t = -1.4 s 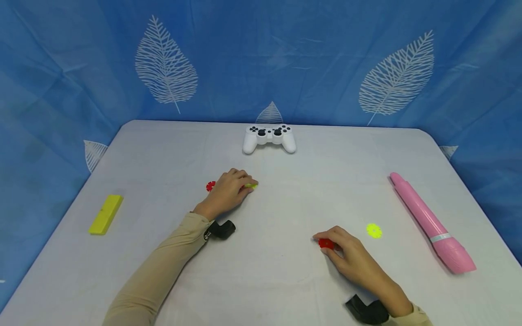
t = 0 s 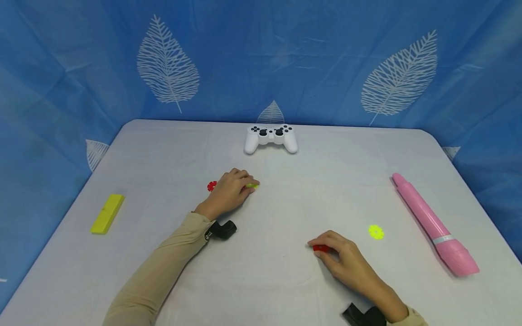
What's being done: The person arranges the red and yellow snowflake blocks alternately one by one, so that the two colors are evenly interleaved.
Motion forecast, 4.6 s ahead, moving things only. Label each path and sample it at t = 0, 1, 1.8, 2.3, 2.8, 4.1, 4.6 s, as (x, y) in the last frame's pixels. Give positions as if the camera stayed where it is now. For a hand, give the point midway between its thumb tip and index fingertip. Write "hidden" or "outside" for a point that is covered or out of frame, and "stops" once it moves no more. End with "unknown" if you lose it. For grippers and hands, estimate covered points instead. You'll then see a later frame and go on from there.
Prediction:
red snowflake block: (321, 248) (281, 176) (265, 181) (266, 179) (267, 182) stops
right hand: (314, 252) (275, 176) (263, 176) (262, 178) (265, 183) (268, 198) (295, 207)

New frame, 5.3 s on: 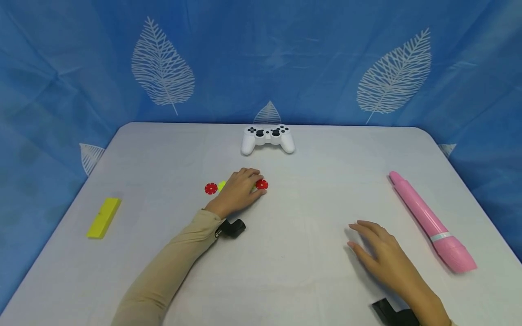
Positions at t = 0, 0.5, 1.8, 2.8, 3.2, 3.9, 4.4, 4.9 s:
right hand: (353, 237) (381, 241) (373, 247) (373, 236) (375, 238) (370, 235) (365, 238) (365, 239)

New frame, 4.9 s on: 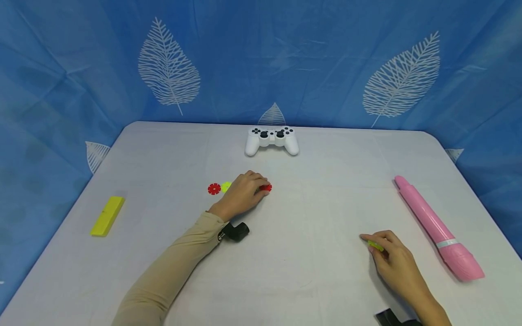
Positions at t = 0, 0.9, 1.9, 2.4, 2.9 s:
yellow snowflake block: (375, 245) (360, 244) (287, 196) (279, 183) (276, 184)
right hand: (369, 244) (355, 245) (286, 197) (276, 183) (275, 186)

